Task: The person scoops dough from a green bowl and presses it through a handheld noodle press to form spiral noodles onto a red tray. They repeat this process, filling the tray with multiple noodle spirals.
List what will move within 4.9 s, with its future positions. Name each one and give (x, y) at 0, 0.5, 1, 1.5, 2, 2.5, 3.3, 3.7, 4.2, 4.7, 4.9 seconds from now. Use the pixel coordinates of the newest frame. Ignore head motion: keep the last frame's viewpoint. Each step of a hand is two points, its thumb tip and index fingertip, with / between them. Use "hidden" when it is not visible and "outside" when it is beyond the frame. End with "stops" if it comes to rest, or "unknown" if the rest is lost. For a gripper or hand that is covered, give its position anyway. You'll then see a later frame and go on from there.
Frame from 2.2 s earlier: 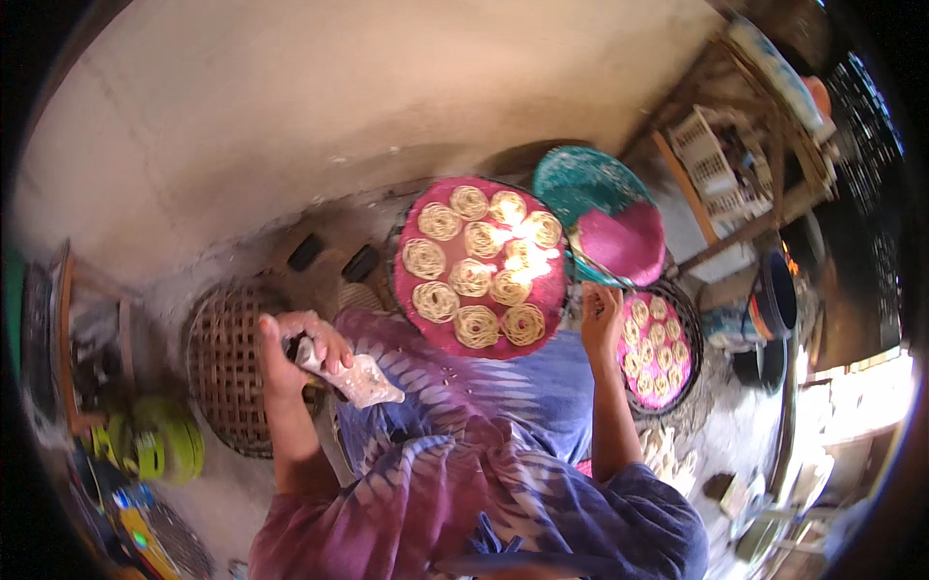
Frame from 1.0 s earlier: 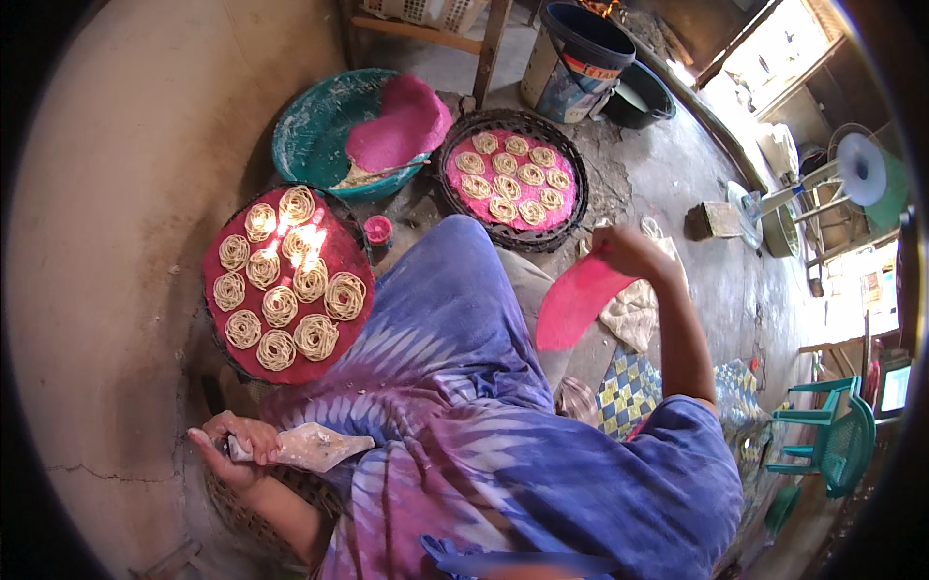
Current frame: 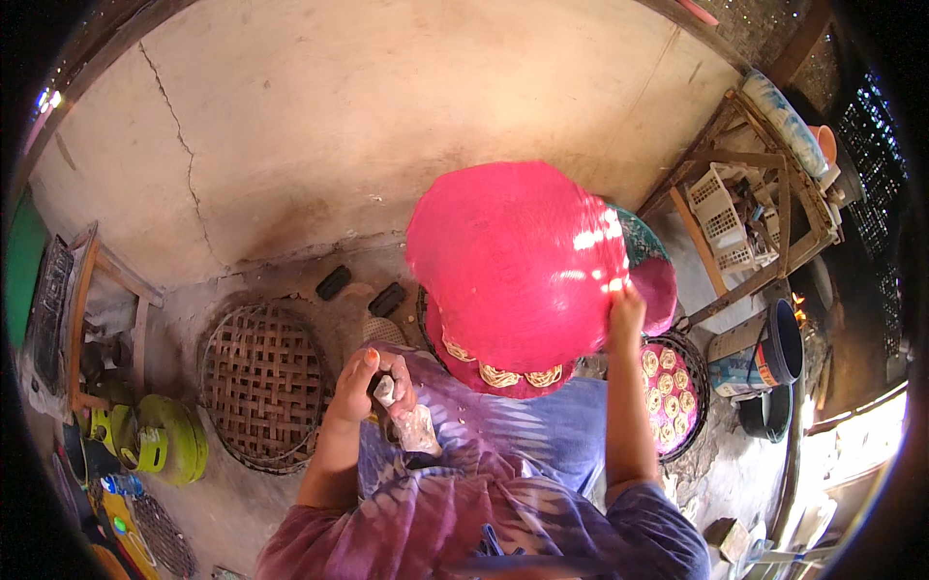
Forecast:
round red cloth liner: (511, 264) (507, 309) stops
wooden press plunger: (411, 423) (414, 417) (466, 340) (460, 282) (470, 292) (499, 277) (518, 274) (482, 358) (618, 386) (672, 340) (653, 299)
metal press body with brass barrel: (383, 413) (382, 404) (427, 350) (460, 309) (465, 318) (482, 303) (497, 293) (414, 354) (524, 327) (495, 307) (499, 274)
left hand: (360, 346)/(393, 396) (355, 336)/(388, 386) (318, 209)/(357, 266) (360, 211)/(379, 225) (363, 213)/(383, 231) (434, 246)/(462, 270) (448, 336)/(440, 307) (508, 391)/(519, 375) (558, 404)/(556, 396) (506, 331)/(507, 310) (522, 281)/(523, 264)
right hand: (614, 280)/(606, 282) (574, 345)/(584, 337) (543, 355)/(513, 360) (500, 286)/(515, 334) (510, 295)/(529, 344) (544, 294)/(534, 329) (557, 302)/(543, 326) (557, 369)/(552, 366) (548, 455)/(542, 412) (708, 257)/(719, 239) (723, 273)/(730, 268)

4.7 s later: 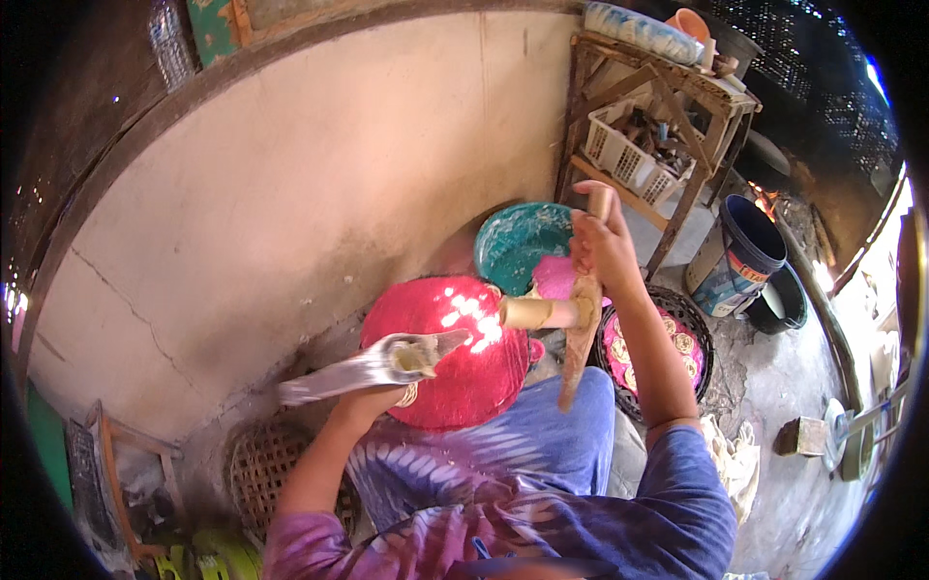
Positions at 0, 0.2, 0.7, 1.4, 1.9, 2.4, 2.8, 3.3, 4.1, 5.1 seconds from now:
wooden press plunger: (578, 312) (556, 280) (301, 332) (292, 422) (294, 366) (317, 356) (345, 343) (347, 388) (276, 391) (283, 365)
metal press body with brass barrel: (402, 358) (390, 329) (221, 315) (229, 380) (248, 338) (399, 280) (417, 295) (319, 306) (334, 297) (369, 324)
long dough scraping knife: (558, 307) (556, 305) (553, 302) (530, 286) (526, 292) (530, 249) (445, 295) (369, 237) (382, 323) (374, 328)
left hand: (420, 374)/(415, 356) (411, 327)/(410, 311) (241, 314)/(227, 306) (249, 374)/(232, 380) (270, 351)/(247, 327) (406, 296)/(395, 268) (434, 309)/(425, 287) (349, 317)/(343, 308) (340, 304)/(329, 289) (374, 345)/(355, 312)
right hand: (573, 216)/(578, 191) (613, 216)/(623, 206) (562, 306)/(564, 306) (534, 306)/(535, 306) (529, 312)/(530, 313) (575, 257)/(563, 257) (495, 292)/(477, 276) (455, 277)/(442, 247) (439, 351)/(424, 328) (444, 321)/(402, 303)

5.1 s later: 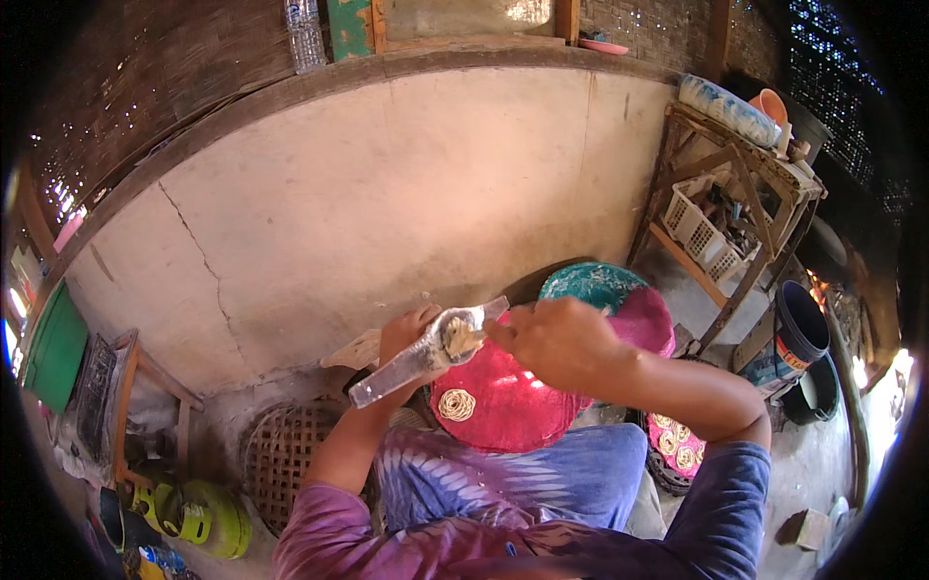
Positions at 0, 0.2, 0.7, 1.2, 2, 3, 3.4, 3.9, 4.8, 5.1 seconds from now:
wooden press plunger: (360, 352) (346, 380) (357, 377) (401, 364) (576, 388) (565, 393) (537, 356) (518, 363) (530, 373) (507, 364)
metal press body with brass barrel: (453, 336) (424, 324) (420, 306) (403, 310) (452, 381) (516, 440) (508, 392) (497, 393) (513, 396) (497, 390)
long dough scraping knife: (476, 336) (488, 336) (481, 323) (592, 297) (626, 369) stops
left hand: (452, 356)/(443, 322) (442, 340)/(429, 313) (433, 310)/(427, 296) (415, 313)/(400, 292) (474, 387)/(466, 365) (416, 291)/(499, 252) (442, 296)/(476, 291) (408, 310)/(435, 306) (421, 320)/(439, 319) (401, 320)/(414, 319)
right hand: (532, 345)/(500, 322) (548, 353)/(516, 326) (517, 376)/(502, 348) (606, 337)/(601, 333) (603, 380)/(559, 386) (634, 428)/(539, 487) (581, 377)/(550, 413) (560, 382)/(548, 409) (555, 375)/(520, 391) (547, 375)/(511, 393)

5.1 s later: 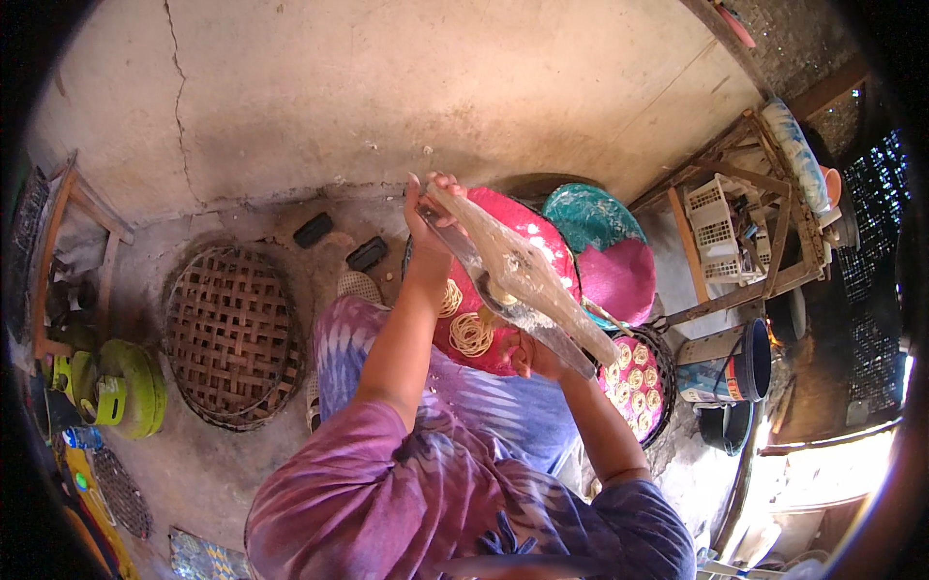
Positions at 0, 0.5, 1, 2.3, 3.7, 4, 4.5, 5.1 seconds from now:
wooden press plunger: (520, 271) (575, 287) (579, 299) (557, 286) (396, 413) (398, 417) (396, 407) (533, 247)
metal press body with brass barrel: (498, 297) (539, 301) (555, 318) (528, 294) (349, 360) (349, 362) (340, 350) (510, 267)
left hand: (408, 174)/(429, 178) (448, 155)/(494, 173) (477, 181)/(516, 198) (447, 169)/(471, 191) (306, 272)/(363, 377) (306, 275)/(367, 380) (288, 245)/(346, 362) (422, 151)/(461, 157)
right hand: (550, 298)/(506, 304) (622, 313)/(569, 336) (623, 324)/(592, 344) (548, 333)/(537, 318) (517, 331)/(505, 322) (491, 340)/(474, 332) (492, 342)/(476, 328) (570, 267)/(543, 293)

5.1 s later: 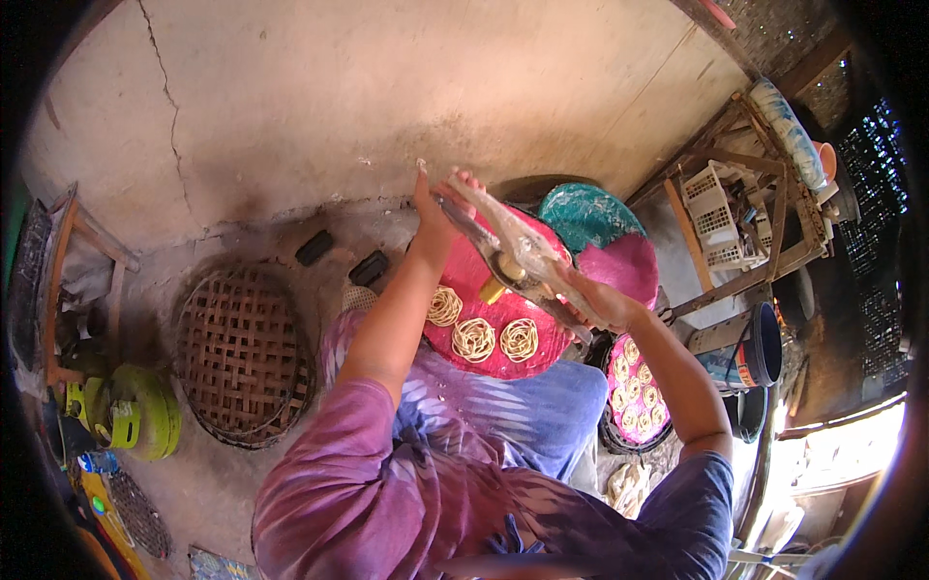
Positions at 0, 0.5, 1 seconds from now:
left hand: (412, 164)/(451, 167) (417, 154)/(448, 164) (435, 168)/(454, 180)
right hand: (565, 267)/(542, 295) (567, 263)/(561, 307) (586, 271)/(551, 299)

